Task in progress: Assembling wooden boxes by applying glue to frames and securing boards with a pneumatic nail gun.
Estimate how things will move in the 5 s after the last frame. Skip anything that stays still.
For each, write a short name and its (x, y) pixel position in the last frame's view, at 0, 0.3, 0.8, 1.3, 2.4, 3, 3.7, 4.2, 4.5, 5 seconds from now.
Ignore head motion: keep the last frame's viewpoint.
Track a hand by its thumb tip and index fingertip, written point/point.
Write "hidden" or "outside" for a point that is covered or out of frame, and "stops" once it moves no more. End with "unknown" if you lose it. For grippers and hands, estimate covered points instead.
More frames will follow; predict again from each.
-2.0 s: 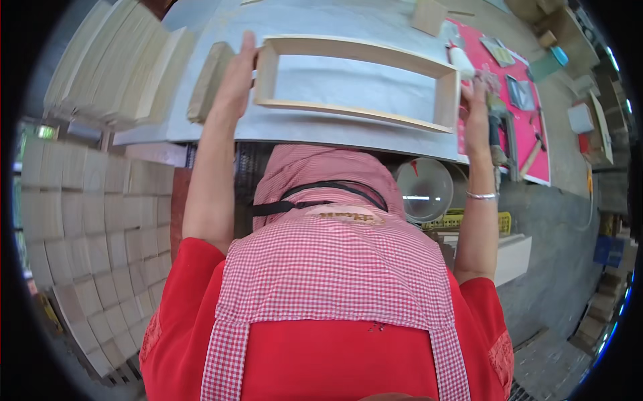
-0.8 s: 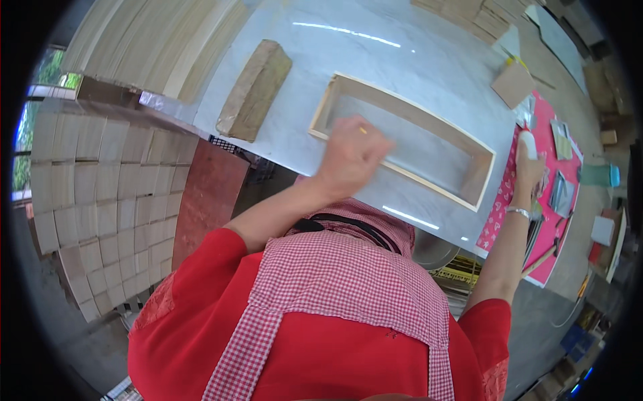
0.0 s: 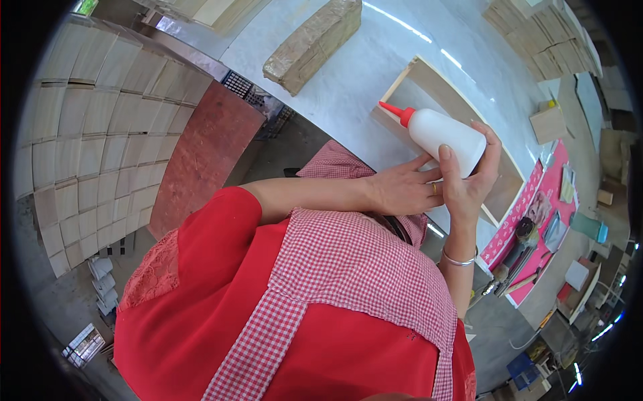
white glue bottle with red nozzle: (442, 135) (444, 133) (462, 103) (479, 99) (537, 212) (534, 237) (498, 226) (442, 147) (464, 169) (502, 236)
left hand: (427, 205)/(442, 197) (427, 204)/(443, 195) (429, 200)/(441, 194) (430, 201)/(437, 193) (421, 197)/(437, 187) (419, 198)/(434, 186) (421, 209)/(434, 197) (417, 210)/(424, 200) (418, 215)/(421, 204) (414, 220)/(425, 212)
right hand: (441, 146)/(476, 124) (441, 144)/(476, 120) (458, 109)/(492, 93) (476, 101)/(506, 89) (537, 214)/(555, 216) (534, 237)/(551, 240) (499, 230)/(524, 227) (441, 152)/(474, 137) (465, 170)/(496, 160) (502, 237)/(525, 232)

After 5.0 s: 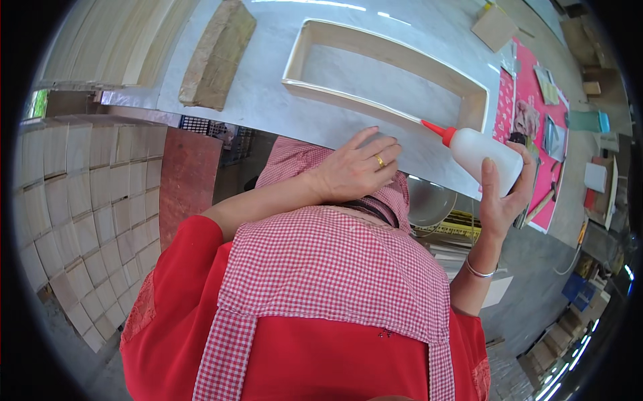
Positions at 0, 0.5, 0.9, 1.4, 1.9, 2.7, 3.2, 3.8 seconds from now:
white glue bottle with red nozzle: (482, 157) (519, 190) (531, 151) (512, 95) stops
wide plywood base panel: hidden hidden hidden hidden (490, 296) (531, 253) (399, 93) (369, 68)
left hand: (385, 180)/(392, 166) (387, 183)/(395, 167) (385, 179)/(391, 162) (375, 175)/(384, 159) (367, 166)/(379, 152) (401, 176)/(407, 161) (317, 76)/(335, 79) (289, 95)/(285, 77)
right hand: (485, 160)/(511, 144) (521, 192)/(540, 186) (530, 157)/(542, 163) (518, 94)/(525, 105) (538, 215)/(549, 226) (508, 254)/(536, 265) (449, 175)/(475, 95) (448, 130)/(449, 50)

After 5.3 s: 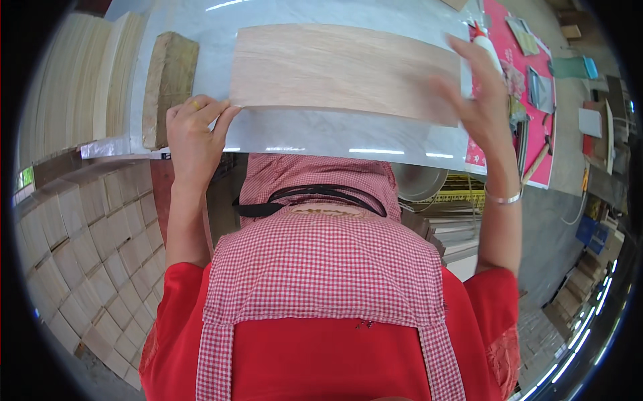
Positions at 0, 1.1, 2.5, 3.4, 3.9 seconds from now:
rectangular wooden box frame: (344, 90) (349, 85) (338, 74) (352, 79) (358, 77)
wide plywood base panel: (347, 70) (350, 71) (336, 60) (353, 63) (359, 63)
pneumatic nail gun: (516, 125) (509, 118) (505, 162) (473, 144) (471, 137)
left hand: (235, 108)/(226, 104) (225, 107)/(209, 84) (417, 119)/(422, 73) (287, 103)/(282, 49) (307, 104)/(302, 49)
right hand: (438, 81)/(453, 45) (504, 141)/(526, 130) (492, 177)/(499, 177) (461, 162)/(468, 166) (455, 157)/(463, 162)

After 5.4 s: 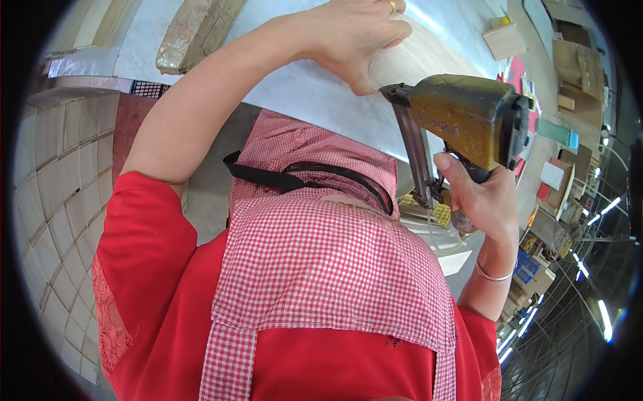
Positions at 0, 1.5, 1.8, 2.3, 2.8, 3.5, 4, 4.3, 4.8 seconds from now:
rectangular wooden box frame: (427, 70) (406, 73) (389, 48) (393, 52) (395, 60) (396, 54) (437, 91) (435, 90) (443, 94)
wide plywood base panel: (432, 58) (425, 74) (407, 45) (410, 51) (413, 56) (414, 44) (442, 78) (440, 78) (449, 84)
pneumatic nail gun: (457, 125) (486, 195) (479, 167) (501, 163) (503, 148) (508, 147) (518, 176) stops
left hand: (367, 79)/(386, 37) outside outside outside outside outside (378, 88)/(387, 57) (366, 83)/(384, 53) (386, 96)/(406, 63)
right hand: (440, 158)/(448, 142) (470, 213)/(482, 197) (462, 183)/(473, 168) (486, 182)/(491, 168) (492, 167)/(496, 153) (495, 161)/(496, 161) (510, 186)/(507, 190) (509, 184)/(506, 187) (502, 187)/(500, 188)

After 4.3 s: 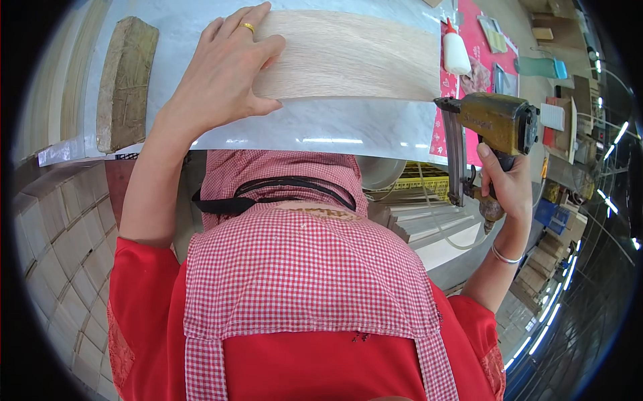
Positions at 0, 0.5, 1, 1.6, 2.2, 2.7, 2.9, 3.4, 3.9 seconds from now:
rectangular wooden box frame: (340, 68) (352, 68) (367, 71) (322, 70) (330, 64) (332, 64) (332, 64) (326, 54) (324, 50)
wide plywood base panel: (340, 53) (355, 55) (371, 58) (334, 57) (341, 50) (343, 52) (343, 50) (334, 36) (330, 33)
pneumatic nail gun: (489, 128) (479, 131) (455, 126) (404, 143) (328, 147) (337, 147) (340, 151) (262, 92) (265, 75)
left hand: (265, 93)/(262, 60) (293, 96)/(295, 56) (320, 97)/(322, 58) (279, 111)/(254, 40) (300, 113)/(262, 31) (306, 115)/(267, 32) (308, 116)/(268, 31) stops
right hand: (481, 142)/(480, 146) (467, 148)/(469, 150) (444, 151)/(452, 146) (412, 173)/(421, 151) (362, 177)/(374, 159) (370, 180)/(383, 160) (364, 184)/(379, 164) (353, 126)/(368, 111) (351, 116)/(370, 107)

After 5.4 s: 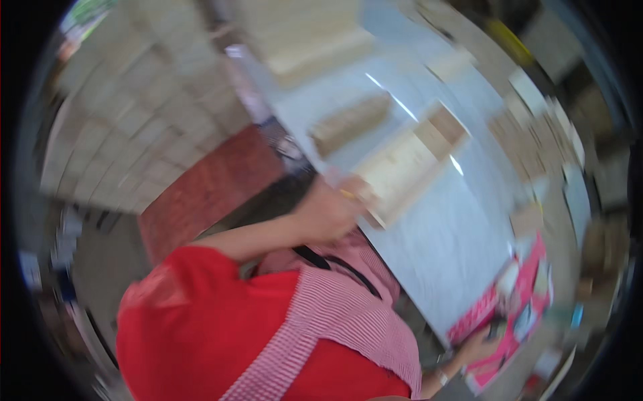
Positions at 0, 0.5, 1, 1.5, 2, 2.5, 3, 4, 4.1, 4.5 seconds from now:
rectangular wooden box frame: (410, 165) (344, 88) (46, 126) (64, 97) hidden hidden hidden hidden hidden hidden
wide plywood base panel: (404, 168) (339, 97) hidden hidden hidden hidden hidden hidden hidden hidden
pneumatic nail gun: (494, 326) hidden hidden hidden (485, 336) stops
long thin wooden plank: hidden hidden hidden hidden hidden (353, 57) (323, 46) (380, 145) (378, 152) (385, 156)
small square wooden piece: hidden hidden hidden hidden (528, 218) (532, 217) (532, 226) (475, 257) (467, 261) (460, 266)
left hand: (356, 217)/(366, 204) (283, 198)/(292, 183) unknown
right hand: (491, 326)/(501, 330) (446, 257)/(458, 255) (445, 255)/(454, 254) (447, 257)/(452, 257) (441, 265)/(456, 261) (516, 213)/(529, 233) (520, 220)/(536, 244) (450, 263)/(488, 253) (442, 267)/(481, 254) (430, 272)/(465, 251)

